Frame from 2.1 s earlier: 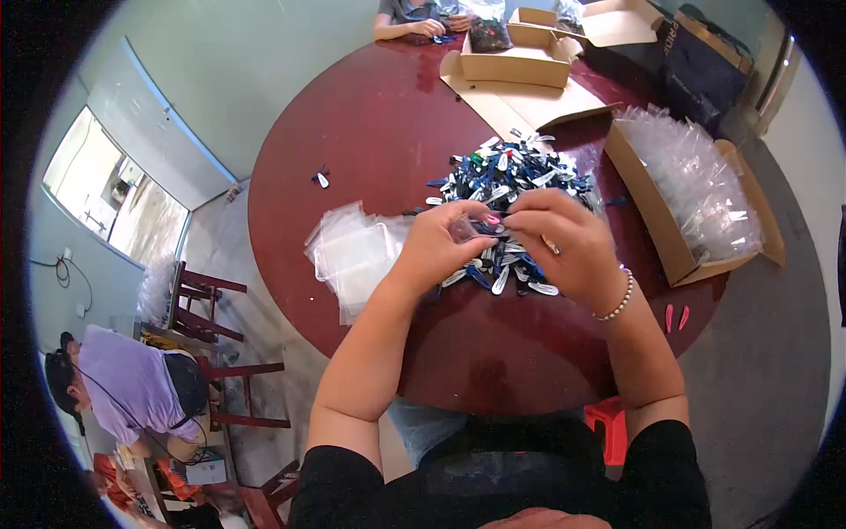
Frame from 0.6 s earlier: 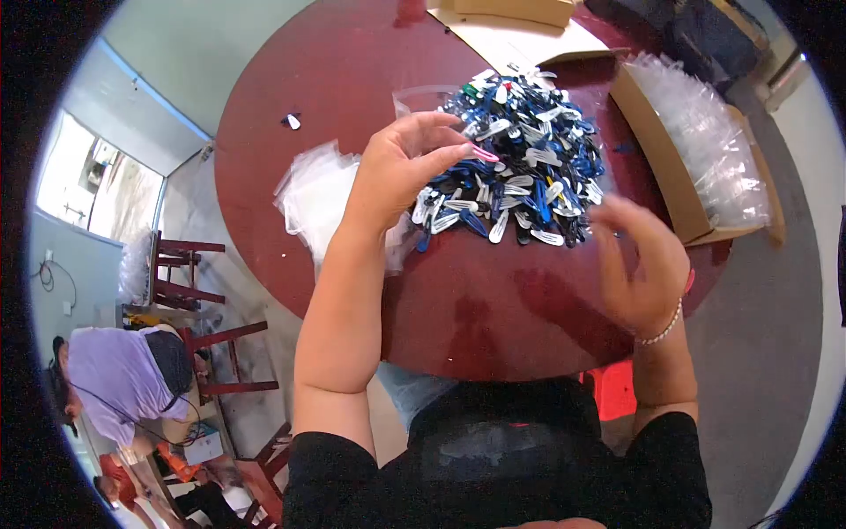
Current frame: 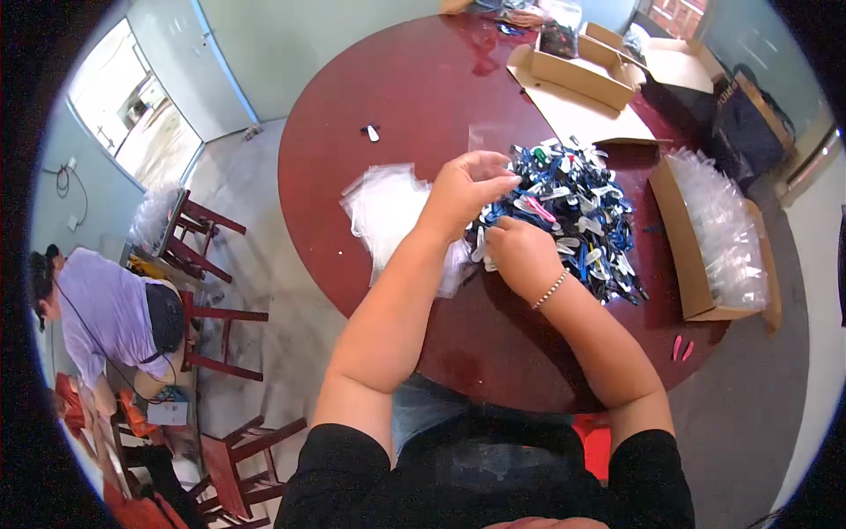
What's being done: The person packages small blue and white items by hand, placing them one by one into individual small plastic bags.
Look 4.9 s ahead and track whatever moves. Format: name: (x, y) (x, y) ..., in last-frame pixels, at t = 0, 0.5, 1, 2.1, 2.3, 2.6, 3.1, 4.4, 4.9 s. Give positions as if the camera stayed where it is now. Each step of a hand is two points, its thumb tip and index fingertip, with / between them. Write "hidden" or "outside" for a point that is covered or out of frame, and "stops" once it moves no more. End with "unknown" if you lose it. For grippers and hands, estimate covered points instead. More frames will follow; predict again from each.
small clear zip bag: (490, 148) (531, 179) (492, 153) (466, 141) (474, 143) (502, 164) (528, 194) (501, 151) (527, 162)
pink snap hair clip: (539, 209) (539, 209) (539, 209) (539, 209) (539, 209) (539, 209) hidden (538, 217) (573, 170)
black snap hair clip: hidden hidden hidden hidden (517, 208) (555, 185) hidden hidden hidden
left hand: (516, 177)/(510, 160) (539, 225)/(543, 203) (518, 179)/(518, 175) (490, 155)/(491, 155) (496, 160)/(495, 159) (520, 187)/(516, 179) (546, 222)/(545, 197) (512, 186)/(509, 170) (521, 199)/(518, 179)
right hand: (493, 243)/(495, 243) (577, 193)/(585, 189) (573, 202)/(573, 193) (486, 229)/(477, 217) (518, 215)/(515, 199) (566, 193)/(564, 177) (554, 192)/(554, 168) (549, 216)/(546, 211) (586, 179)/(579, 168)

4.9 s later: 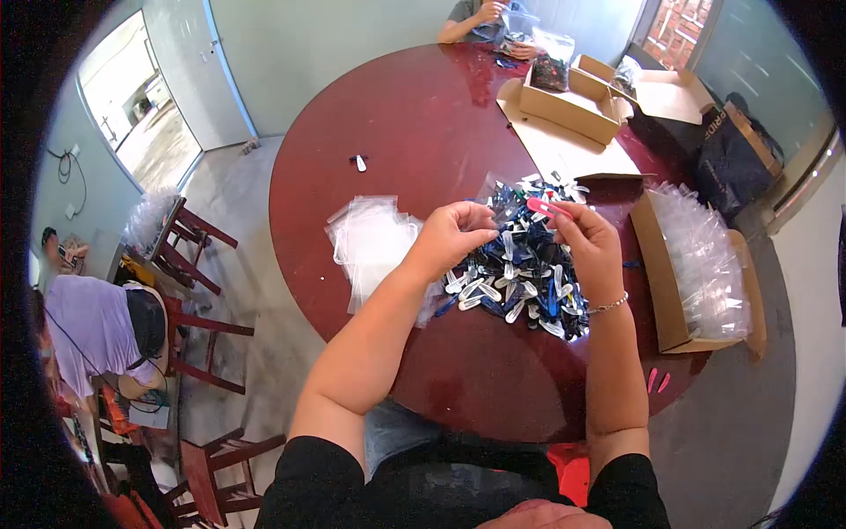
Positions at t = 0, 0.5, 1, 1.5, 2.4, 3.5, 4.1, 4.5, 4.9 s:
small clear zip bag: (502, 200) (522, 212) (475, 178) (470, 176) (481, 182) (487, 191) stops
pink snap hair clip: (547, 208) (505, 231) (475, 197) (471, 199) (477, 207) (484, 216) stops
left hand: (494, 236)/(493, 216) (512, 253)/(515, 235) (485, 212)/(484, 206) (473, 203)/(476, 198) (478, 203)/(481, 203) (481, 207)/(488, 207) stops
right hand: (557, 218)/(551, 207) (562, 216)/(559, 197) (602, 234)/(609, 222) (564, 229)/(564, 218) (584, 222)/(583, 210) (585, 241)/(583, 230) (598, 217)/(594, 218) (576, 247)/(577, 241) (583, 228)/(585, 227)

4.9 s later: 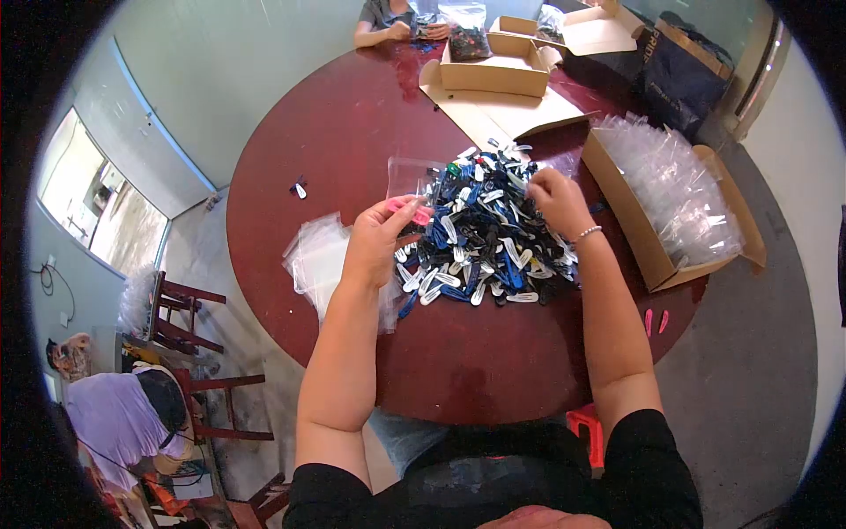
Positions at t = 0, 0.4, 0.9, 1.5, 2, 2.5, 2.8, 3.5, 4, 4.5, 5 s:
small clear zip bag: (414, 185) (414, 186) (404, 178) (399, 171) (431, 186) (440, 194) (432, 206) (367, 180) (432, 204) (449, 210) (437, 203)
pink snap hair clip: (411, 210) (411, 211) (403, 208) (393, 203) (417, 216) (429, 224) (427, 234) (390, 208) (429, 225) (444, 234) (439, 232)
green snap hair clip: (453, 169) (453, 169) (453, 169) (450, 166) (481, 155) (457, 205) (450, 223) (390, 179) (437, 210) (449, 216) (439, 214)
left hand: (413, 201)/(421, 201) (413, 201)/(422, 201) (403, 198)/(411, 196) (396, 194)/(402, 191) (423, 209)/(428, 206) (436, 222)/(445, 209) (449, 237)/(454, 218) (404, 204)/(409, 179) (446, 234)/(448, 206) (456, 244)/(460, 221) (456, 245)/(460, 227)
right hand: (528, 188)/(531, 185) (561, 182)/(558, 177) (502, 194)/(507, 188) (457, 159)/(451, 157) (503, 145)/(499, 134) (463, 175)/(462, 151) (445, 196)/(438, 178) (458, 173)/(460, 140) (443, 191)/(438, 169) (458, 193)/(459, 197) (449, 201)/(454, 211)

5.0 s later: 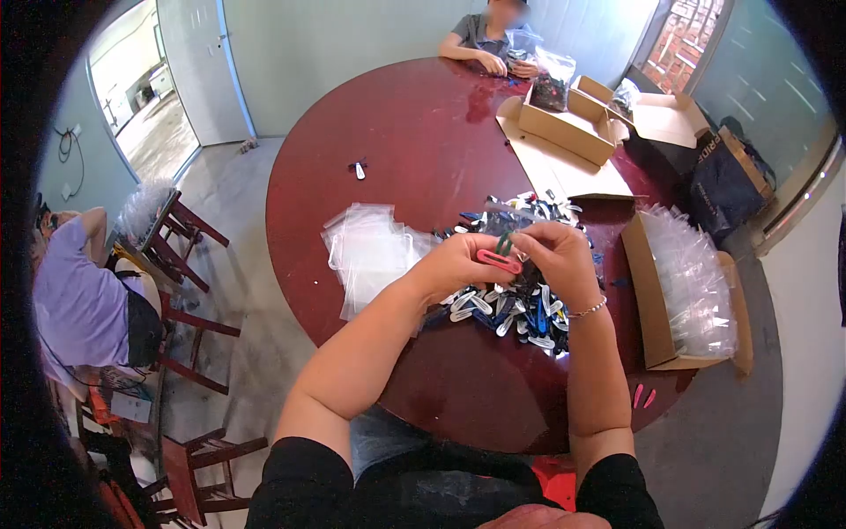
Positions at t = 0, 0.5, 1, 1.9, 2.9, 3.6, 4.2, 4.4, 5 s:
small clear zip bag: (506, 234) (514, 229) (519, 237) (522, 240) (533, 228) (538, 235) (634, 243) (672, 290) hidden
pink snap hair clip: (498, 261) (499, 252) (501, 252) (501, 251) (525, 255) (528, 258) (624, 265) (664, 302) hidden
green snap hair clip: (504, 245) (501, 237) (510, 243) (510, 243) (525, 247) (529, 250) (628, 260) (672, 299) hidden
left hand: (511, 277)/(518, 263) (510, 267)/(513, 255) (507, 262)/(512, 247) (506, 258)/(511, 252) (502, 255)/(506, 251) (496, 252)/(499, 253) (501, 255)/(505, 257) stops
right hand: (518, 236)/(518, 246) (539, 218)/(554, 192) (541, 227)/(538, 237) (534, 239)/(532, 242) (557, 228)/(555, 227) (554, 236)/(571, 189) (643, 243)/(645, 242) (687, 285)/(691, 284) (671, 327)/(677, 326)

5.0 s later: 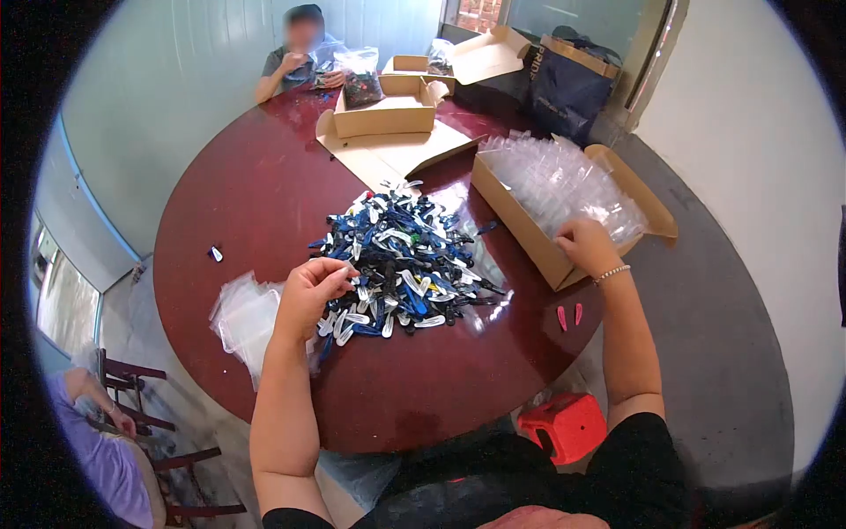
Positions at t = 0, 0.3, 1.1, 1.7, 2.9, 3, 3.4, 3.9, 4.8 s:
small clear zip bag: hidden hidden hidden (320, 280) (325, 255) (328, 254) (322, 256) (317, 256) (321, 281)
left hand: (343, 270)/(349, 267) (355, 277)/(358, 274) (279, 240)/(287, 257) (289, 242)/(302, 253) (324, 265)/(329, 265) (328, 267)/(331, 265) (324, 269)/(328, 263) (316, 272)/(308, 235) (339, 293)/(337, 258)
right hand: (556, 241)/(563, 236) (562, 221)/(567, 198) (301, 350)/(293, 345) (326, 264)/(330, 262) (337, 253)/(336, 247) (338, 254)/(336, 251) (335, 248)/(327, 243) (349, 263)/(331, 260) (346, 295)/(324, 294)

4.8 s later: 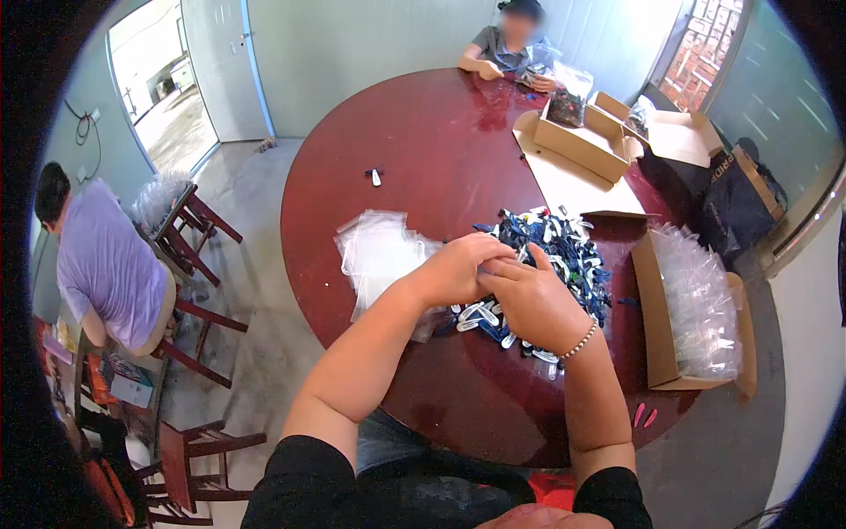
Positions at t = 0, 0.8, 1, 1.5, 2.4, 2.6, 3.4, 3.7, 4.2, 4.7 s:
small clear zip bag: (486, 268) (485, 237) (481, 234) (484, 237) (487, 241) (490, 241) (498, 237) (465, 204) (480, 212) (482, 218)
black snap hair clip: hidden hidden hidden hidden (551, 241) (552, 241) (512, 226) hidden hidden hidden
left hand: (492, 286)/(511, 256) (478, 255)/(478, 228) (476, 249)/(472, 225) (478, 251)/(475, 227) (481, 257)/(480, 231) (481, 257)/(480, 231) (497, 262)/(495, 234) (474, 222)/(472, 209) (483, 230)/(481, 217) (486, 235)/(484, 226)
right hand: (506, 295)/(487, 282) (550, 268)/(547, 251) (513, 291)/(502, 272) (505, 273)/(495, 263) (553, 238)/(546, 232) (554, 242)/(550, 227) (536, 234)/(527, 226) (497, 289)/(492, 268) (524, 285)/(518, 264) (570, 268)/(570, 246)

